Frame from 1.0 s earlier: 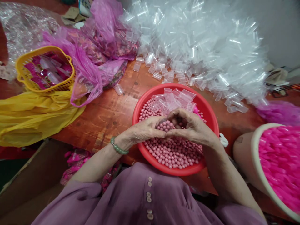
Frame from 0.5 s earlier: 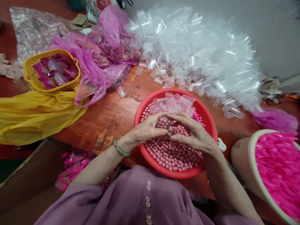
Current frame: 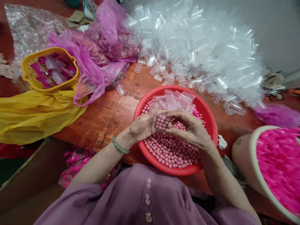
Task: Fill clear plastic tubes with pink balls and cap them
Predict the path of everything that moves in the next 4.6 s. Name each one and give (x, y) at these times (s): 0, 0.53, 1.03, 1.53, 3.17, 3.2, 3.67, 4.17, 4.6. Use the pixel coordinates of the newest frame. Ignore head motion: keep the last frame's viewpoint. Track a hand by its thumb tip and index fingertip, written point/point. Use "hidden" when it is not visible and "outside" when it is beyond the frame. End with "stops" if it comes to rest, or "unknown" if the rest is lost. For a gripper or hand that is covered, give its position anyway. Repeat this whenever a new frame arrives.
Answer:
clear plastic tube with pink balls: (162, 123) (161, 123) (162, 122) (164, 118) (167, 121) stops
handful of bright pink caps: hidden hidden hidden hidden hidden hidden (291, 173) (241, 145) (195, 119)
left hand: (161, 105)/(176, 114) (158, 100)/(177, 115) (165, 107)/(173, 114) (172, 115)/(171, 114) unknown
right hand: (165, 132)/(165, 118) (166, 132)/(166, 121) (184, 125)/(184, 111) (189, 124)/(190, 119) (270, 163)/(285, 156) (270, 163)/(285, 156) (272, 160)/(284, 156) unknown

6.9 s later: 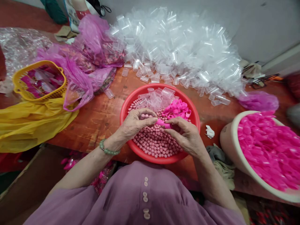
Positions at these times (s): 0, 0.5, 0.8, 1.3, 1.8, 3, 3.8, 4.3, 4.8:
clear plastic tube with pink balls: (147, 118) (149, 125) (148, 128) (148, 129) (144, 130) (145, 133) (144, 137) hidden hidden
bright pink cap: (163, 124) (163, 130) (161, 131) (165, 125) (149, 126) (146, 126) (144, 130) hidden hidden
left hand: (160, 120)/(157, 118) (162, 130)/(158, 126) (160, 131)/(161, 135) (160, 137)/(158, 131) (161, 139)/(156, 138) (156, 139)/(152, 136) unknown
right hand: (165, 130)/(165, 124) (160, 136)/(161, 126) (159, 135)/(159, 132) (163, 130)/(162, 121) (150, 129)/(149, 124) (142, 138)/(143, 120) (140, 142)/(141, 123) (154, 120)/(152, 116) (142, 107)/(139, 105)

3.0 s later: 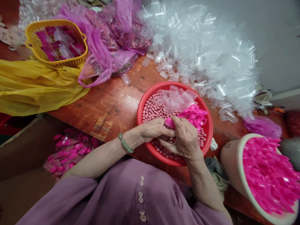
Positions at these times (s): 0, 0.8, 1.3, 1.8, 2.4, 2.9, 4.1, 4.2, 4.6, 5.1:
right hand: (160, 135)/(169, 117) (158, 138)/(167, 119) (174, 119)/(172, 114) (161, 103)/(157, 100) (175, 107)/(173, 99) (178, 131)/(177, 124) (176, 132)/(177, 125) (176, 132)/(180, 126) (178, 131)/(182, 125) (175, 131)/(182, 127)

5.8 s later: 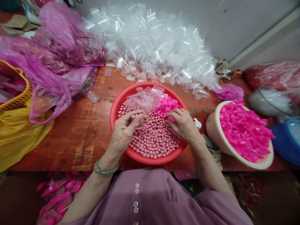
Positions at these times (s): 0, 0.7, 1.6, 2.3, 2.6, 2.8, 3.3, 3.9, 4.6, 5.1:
clear plastic tube with pink balls: (139, 119) (141, 120) (141, 123) (144, 127) (143, 127) (144, 127) (139, 125) (138, 124) (137, 126) (138, 131)
bright pink cap: hidden (160, 106) (142, 118) (145, 121) (143, 121) (143, 121) (143, 119) (140, 117) (138, 119) (139, 120)
left hand: (142, 116)/(143, 112) (148, 123)/(148, 118) (147, 125)/(148, 126) (151, 130)/(149, 127) (147, 130)/(145, 129) (147, 130)/(145, 129) (150, 127)/(147, 126) (150, 126)/(152, 121) (149, 130)/(150, 126) (133, 108)/(152, 120)
right hand: (166, 120)/(166, 118) (161, 111)/(163, 107) (147, 122)/(140, 118) (146, 124)/(141, 122) (145, 125)/(140, 123) (145, 125)/(138, 123) (151, 121)/(157, 108) (138, 134)/(135, 108) (141, 133)/(134, 110) (133, 135)/(132, 115)

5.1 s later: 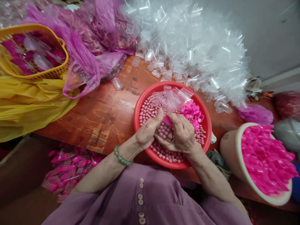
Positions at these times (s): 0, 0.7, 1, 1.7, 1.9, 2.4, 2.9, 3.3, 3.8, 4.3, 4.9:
clear plastic tube with pink balls: (165, 131) (98, 165) hidden hidden hidden hidden hidden hidden hidden hidden hidden
bright pink cap: (168, 121) (103, 153) hidden hidden hidden hidden hidden hidden hidden hidden hidden
clear plastic tube with pink balls: hidden hidden hidden hidden hidden (168, 109) (175, 129) (162, 124) (162, 121) (165, 123) (175, 127)
left hand: (166, 107)/(181, 124) (103, 153)/(111, 153) unknown
right hand: (156, 133)/(164, 113) (192, 130)/(192, 121) (177, 133)/(173, 128) (187, 123)/(188, 118) (182, 113)/(182, 108) (176, 120)/(175, 113) (176, 139)/(175, 121) (177, 135)/(176, 127) (169, 131)/(159, 125) (168, 134)/(167, 121) (179, 134)/(178, 122)

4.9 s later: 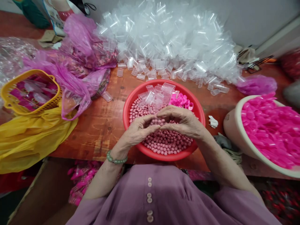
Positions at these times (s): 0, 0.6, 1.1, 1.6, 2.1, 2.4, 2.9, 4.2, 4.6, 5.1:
clear plastic tube with pink balls: (157, 122) (155, 121) (154, 119) (152, 119) (151, 120) (150, 120) (151, 117) (143, 115) (144, 115) (150, 120)
bright pink cap: hidden (186, 119) (176, 114) (163, 115) (161, 118) (157, 115) (166, 112) (159, 116) (158, 117) (161, 108)
left hand: (162, 126)/(163, 120) (161, 128)/(161, 122) (161, 123)/(160, 120) (160, 125)/(158, 121) (160, 124)/(157, 124) (161, 124)/(157, 125) (158, 121)/(157, 119) (155, 115)/(152, 111) (158, 115)/(154, 114) (159, 124)/(159, 117)
right hand: (161, 127)/(157, 117) (183, 123)/(181, 119) (176, 116)/(177, 114) (161, 120)/(163, 113) (161, 122)/(160, 118) (158, 120)/(157, 116) (167, 113)/(165, 110) (165, 122)/(162, 117) (162, 120)/(158, 113) (162, 108)/(161, 102)

